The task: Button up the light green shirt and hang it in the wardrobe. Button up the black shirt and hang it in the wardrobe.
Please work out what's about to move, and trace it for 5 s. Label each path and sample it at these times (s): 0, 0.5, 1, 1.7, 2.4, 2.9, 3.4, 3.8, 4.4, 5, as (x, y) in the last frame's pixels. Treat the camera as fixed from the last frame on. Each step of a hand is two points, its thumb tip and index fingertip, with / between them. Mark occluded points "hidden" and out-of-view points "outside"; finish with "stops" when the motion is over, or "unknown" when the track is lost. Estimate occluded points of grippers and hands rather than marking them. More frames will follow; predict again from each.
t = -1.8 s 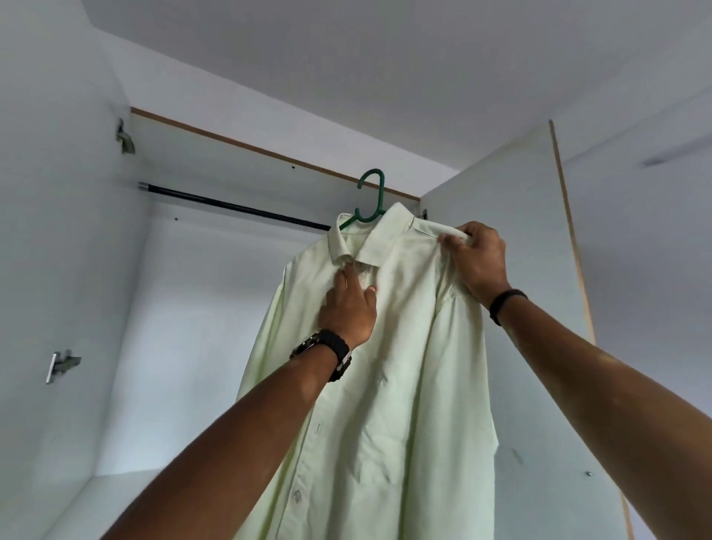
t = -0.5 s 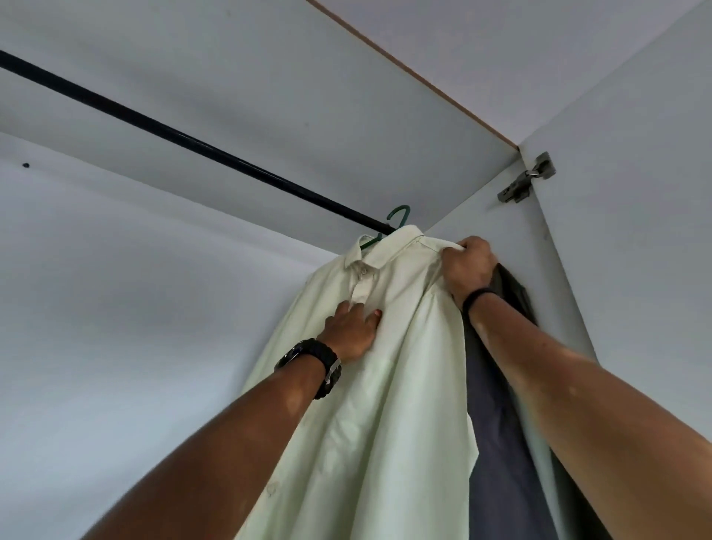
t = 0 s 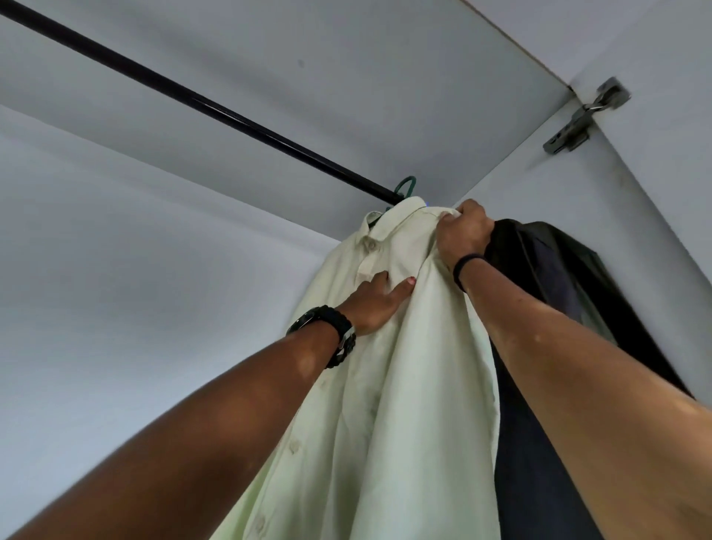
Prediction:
light green shirt: (384, 390) (400, 405) (412, 466) (468, 524) hidden hidden hidden hidden hidden hidden
green plastic hanger: (400, 194) (407, 214) (404, 214) (404, 214) hidden hidden hidden hidden hidden hidden
left hand: (417, 273)/(395, 274) (434, 286)/(417, 279) (436, 361)/(405, 346) outside/(551, 527) unknown
right hand: (455, 213)/(455, 215) (449, 235)/(444, 237) (467, 335)/(466, 324) (608, 513)/(624, 484) unknown

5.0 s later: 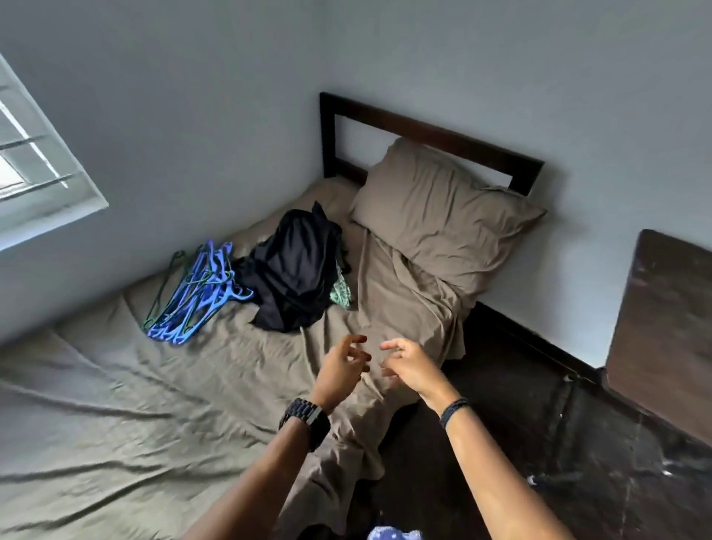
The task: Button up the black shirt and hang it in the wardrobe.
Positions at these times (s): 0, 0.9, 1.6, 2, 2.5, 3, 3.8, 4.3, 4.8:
black button-up shirt: (291, 273) (291, 273) (284, 275) (281, 284) (276, 284) (296, 302) (296, 301) (297, 296) (303, 245)
left hand: (357, 356)/(365, 341) (297, 273)/(303, 258) (278, 290)/(288, 277) (285, 278)/(285, 264) (293, 314)/(296, 318) (301, 285)/(303, 271) (312, 266)/(327, 257) (324, 241)/(326, 241) (316, 174)/(317, 172)
right hand: (382, 362)/(381, 351) (325, 268)/(319, 258) (303, 290)/(297, 291) (313, 311)/(304, 312) (309, 289)/(318, 276) (332, 317)/(329, 314) (328, 271)/(337, 273) (337, 265)/(342, 259) (355, 217)/(346, 213)

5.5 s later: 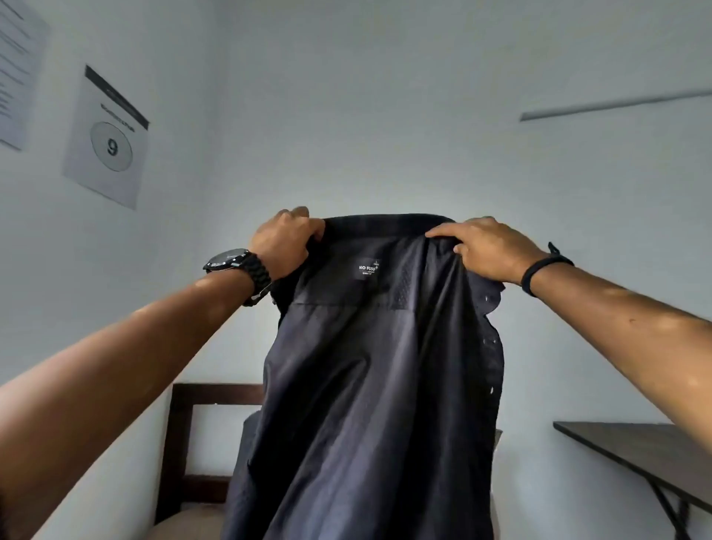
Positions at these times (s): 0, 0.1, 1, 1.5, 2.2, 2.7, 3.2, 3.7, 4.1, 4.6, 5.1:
black button-up shirt: (373, 406) (375, 386) (383, 376) (406, 394) (419, 409) (406, 363) outside outside outside outside outside
left hand: (295, 235)/(320, 229) (290, 211)/(318, 194) (307, 180)/(303, 188) (323, 198)/(326, 204) (354, 196)/(345, 205) (323, 118)/(339, 124) outside outside outside outside outside
right hand: (462, 243)/(426, 229) (475, 225)/(437, 217) (503, 192)/(523, 204) (521, 232)/(536, 237) (499, 221)/(509, 232) (482, 114)/(467, 132) outside outside outside outside outside

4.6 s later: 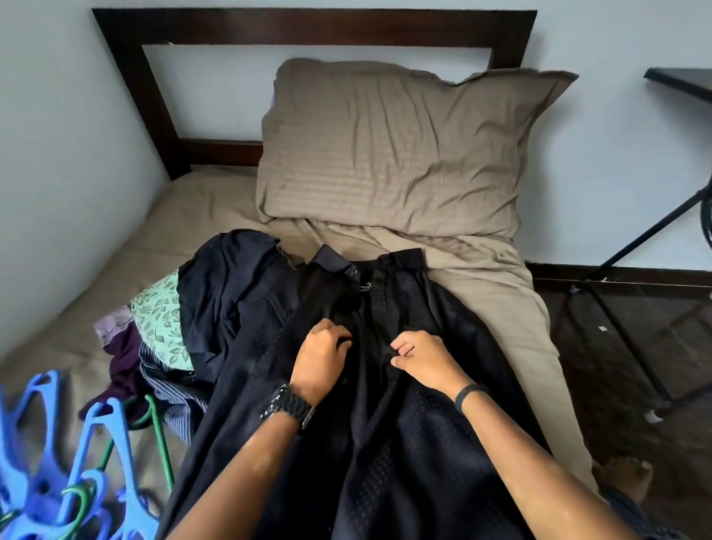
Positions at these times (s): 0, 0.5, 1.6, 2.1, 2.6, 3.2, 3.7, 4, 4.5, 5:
black button-up shirt: (367, 412) (367, 413) (370, 408) (370, 411) (370, 415) (368, 419) (367, 416) (370, 421) (368, 427) (371, 430)
left hand: (347, 341)/(350, 335) (344, 339)/(345, 333) (360, 318)/(365, 318) (363, 323)/(368, 321) (363, 321)/(365, 321) (362, 325)/(360, 322) (362, 314)/(366, 309) (359, 326)/(361, 319) (359, 366)/(357, 364) (362, 371)/(364, 373)
right hand: (392, 360)/(390, 348) (377, 341)/(399, 357) (389, 311)/(387, 315) (371, 327)/(370, 324) (370, 328)/(369, 331) (372, 331)/(370, 333) (386, 316)/(378, 311) (386, 343)/(380, 338) (380, 378)/(392, 366) (387, 376)/(392, 364)

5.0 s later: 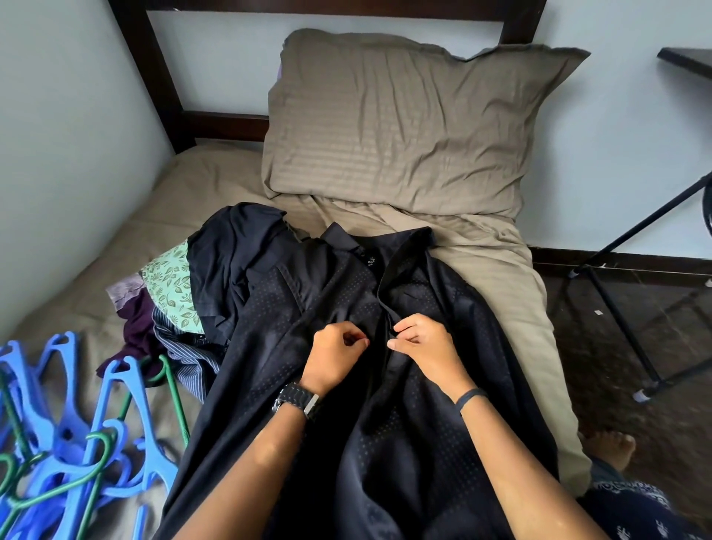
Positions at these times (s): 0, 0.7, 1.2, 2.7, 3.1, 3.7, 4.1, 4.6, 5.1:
black button-up shirt: (373, 392) (374, 398) (372, 400) (375, 401) (375, 395) (371, 402) (370, 407) (370, 411) (370, 416)
left hand: (365, 338)/(366, 339) (375, 333)/(378, 337) (371, 335)/(379, 340) (378, 332)/(374, 332) (379, 302)/(385, 302) (357, 329)/(366, 322) (366, 370)/(365, 364) (350, 368)/(361, 363) (348, 382)/(374, 367)
right hand: (388, 343)/(393, 332) (392, 329)/(397, 315) (383, 330)/(388, 316) (393, 332)/(404, 322) (392, 304)/(388, 305) (395, 370)/(396, 363) (385, 388)/(398, 370) (417, 375)/(416, 366) (404, 374)/(407, 368)

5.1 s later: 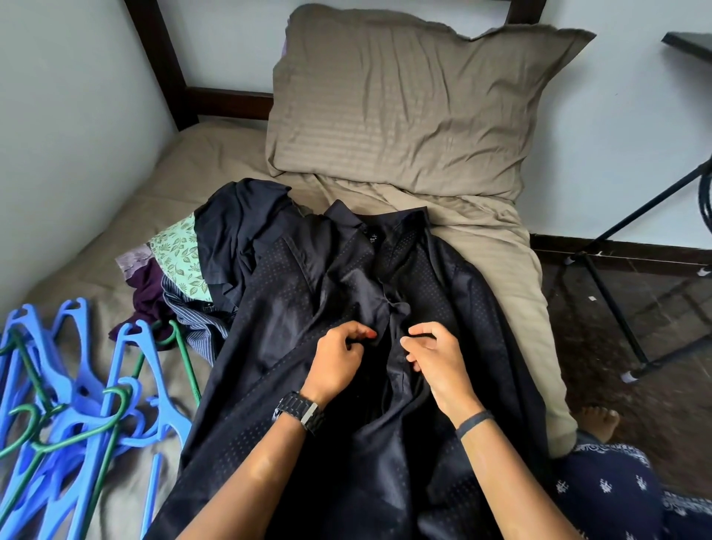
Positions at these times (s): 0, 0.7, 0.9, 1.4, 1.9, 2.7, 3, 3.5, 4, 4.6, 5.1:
black button-up shirt: (370, 379) (368, 384) (368, 385) (363, 392) (364, 391) (376, 357) (371, 363) (374, 368) (372, 375) (374, 378) (371, 382)
left hand: (351, 347)/(376, 334) (369, 331)/(362, 328) (374, 337)/(368, 333) (375, 357)/(372, 336) (374, 331)/(370, 323) (392, 264)/(389, 260) (386, 289)/(397, 287) (395, 293)/(393, 284) (380, 343)/(382, 334) (382, 345)/(378, 342) (380, 345)/(380, 344)
right hand: (404, 341)/(407, 335) (419, 339)/(403, 320) (413, 337)/(397, 329) (384, 350)/(382, 324) (378, 336)/(385, 321) (411, 269)/(414, 257) (386, 334)/(379, 326) (416, 343)/(407, 339) (390, 354)/(406, 343) (394, 347)/(410, 340) (391, 359)/(408, 339)

